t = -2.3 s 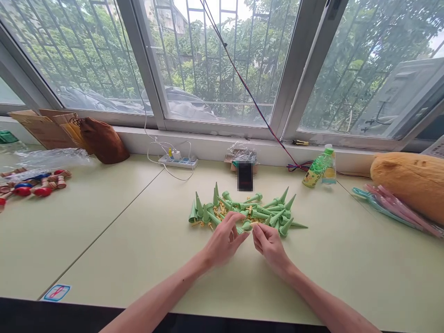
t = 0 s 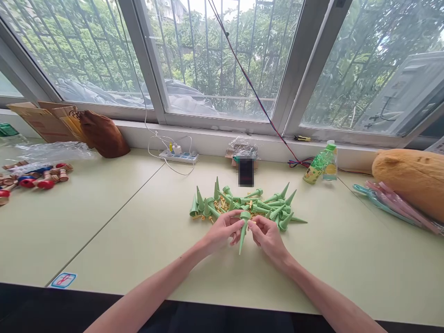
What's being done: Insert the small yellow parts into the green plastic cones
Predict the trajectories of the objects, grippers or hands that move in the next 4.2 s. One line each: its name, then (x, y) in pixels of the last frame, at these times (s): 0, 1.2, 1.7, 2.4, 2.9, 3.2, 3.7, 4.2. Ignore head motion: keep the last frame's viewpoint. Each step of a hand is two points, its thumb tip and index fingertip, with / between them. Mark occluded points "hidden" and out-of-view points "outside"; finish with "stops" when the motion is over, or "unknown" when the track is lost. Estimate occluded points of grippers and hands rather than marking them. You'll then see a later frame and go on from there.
green plastic cone: (243, 229) (239, 227) (236, 229) (237, 231) (237, 231) (237, 231) (244, 219) (244, 225)
small yellow plastic part: (252, 220) (250, 223) (251, 227) (249, 232) (249, 233) (249, 234) (253, 230) hidden
left hand: (246, 221)/(249, 214) (246, 221)/(251, 218) (247, 221)/(255, 221) (247, 226)/(257, 226) (248, 227)/(256, 227) (246, 225)/(256, 229) (238, 208)/(254, 220) (245, 218)/(253, 231)
right hand: (249, 222)/(252, 231) (251, 225)/(249, 230) (249, 229)/(248, 230) (247, 234)/(249, 240) (247, 234)/(248, 239) (246, 237)/(247, 241) (251, 230)/(252, 233) (246, 234)/(247, 243)

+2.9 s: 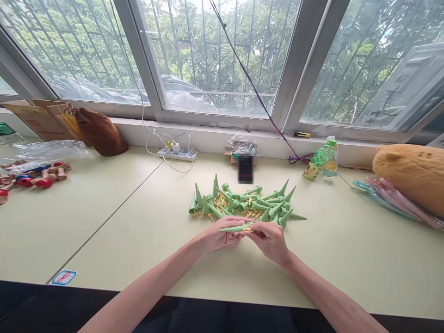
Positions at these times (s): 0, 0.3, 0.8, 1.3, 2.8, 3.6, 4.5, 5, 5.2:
green plastic cone: (236, 228) (236, 228) (243, 216) (243, 222) (238, 221) (236, 223) stops
small yellow plastic part: (248, 230) (248, 231) (252, 227) hidden (243, 227) stops
left hand: (247, 224)/(255, 224) (246, 222)/(255, 226) (237, 205)/(253, 217) (244, 215)/(252, 228) (241, 214)/(238, 227) (241, 220)/(234, 226) (236, 213)/(234, 208) (240, 229)/(241, 227) (247, 238)/(246, 234)
right hand: (246, 231)/(247, 236) (245, 234)/(247, 238) (250, 227)/(251, 230) (245, 231)/(246, 240) (243, 229)/(245, 224) (250, 224)/(243, 219) (250, 219)/(247, 223) (254, 222)/(251, 227) (253, 223)/(251, 229)

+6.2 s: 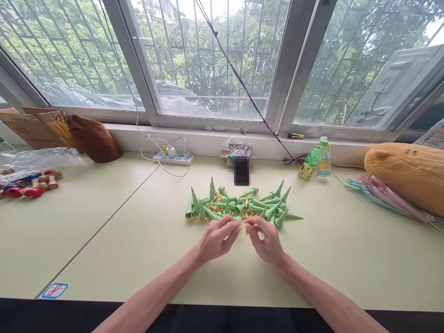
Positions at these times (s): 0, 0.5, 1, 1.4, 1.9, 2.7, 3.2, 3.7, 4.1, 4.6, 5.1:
left hand: (237, 229)/(242, 230) (234, 218)/(234, 214) (238, 218)/(234, 226) (233, 211)/(223, 223) (234, 211)/(226, 224) (235, 215)/(232, 224) (237, 215)/(233, 223) (237, 217)/(232, 228) (235, 215)/(229, 227) (237, 217)/(230, 229) (237, 219)/(227, 230)
right hand: (249, 225)/(245, 226) (251, 220)/(250, 221) (250, 221)/(249, 221) (246, 223)/(245, 224) (244, 224)/(243, 227) (241, 228)/(239, 226) (240, 227)/(238, 227) (241, 226)/(242, 238) (239, 230)/(239, 226) (240, 228)/(243, 236) (239, 229)/(247, 243)

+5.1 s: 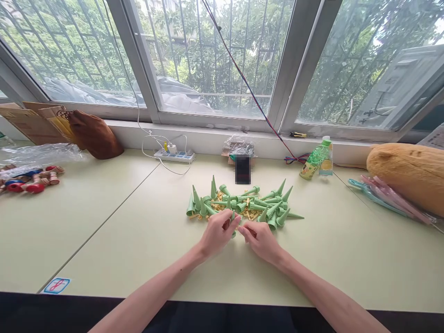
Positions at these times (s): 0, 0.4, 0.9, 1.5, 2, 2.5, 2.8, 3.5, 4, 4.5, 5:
right hand: (240, 227)/(248, 241) (239, 230)/(241, 234) (239, 230)/(239, 231) (240, 228)/(242, 238) (240, 228)/(251, 243) (238, 231)/(237, 232) (240, 229)/(253, 240) (237, 233)/(237, 232) (241, 230)/(250, 240) stops

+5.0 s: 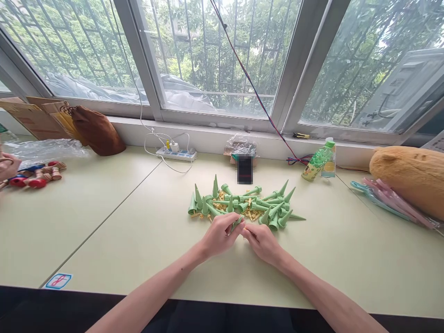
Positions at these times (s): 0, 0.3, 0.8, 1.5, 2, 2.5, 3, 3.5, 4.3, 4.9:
green plastic cone: (235, 225) (235, 224) (235, 220) (236, 225) (239, 227) (239, 221) (217, 183) (202, 178) (206, 190) (207, 188)
small yellow plastic part: hidden hidden hidden (241, 227) (240, 233) (242, 229) (222, 199) (206, 177) hidden hidden
left hand: (242, 223)/(237, 232) (242, 224)/(239, 231) (241, 218)/(232, 229) (236, 209)/(239, 216) (238, 212)/(242, 217) (241, 218)/(242, 216) (222, 181)/(220, 182) (205, 173)/(202, 177) (209, 179)/(203, 187) (220, 172)/(216, 178)
right hand: (243, 229)/(250, 242) (243, 229)/(249, 242) (241, 228)/(250, 241) (240, 230)/(244, 238) (235, 237)/(248, 243) (240, 232)/(253, 241) stops

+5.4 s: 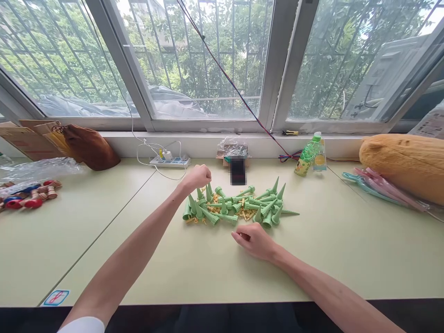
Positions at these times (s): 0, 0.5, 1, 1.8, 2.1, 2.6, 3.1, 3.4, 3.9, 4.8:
green plastic cone: (209, 191) (211, 189) (216, 172) (234, 220) (237, 221) (235, 219) (227, 214) stops
left hand: (209, 182)/(211, 185) (210, 182)/(212, 185) (216, 163)/(216, 168) (231, 209)/(229, 213) (239, 220)/(239, 222) (236, 215)/(238, 220) (226, 211)/(230, 215) (229, 212)/(232, 216) stops
right hand: (235, 233)/(249, 241) (236, 233)/(249, 241) (236, 231)/(244, 241) (235, 234)/(234, 226) (234, 235)/(235, 226) (234, 231)/(237, 223) (243, 221)/(243, 211) (248, 222)/(246, 213) (247, 223)/(244, 216) (246, 224)/(244, 224)

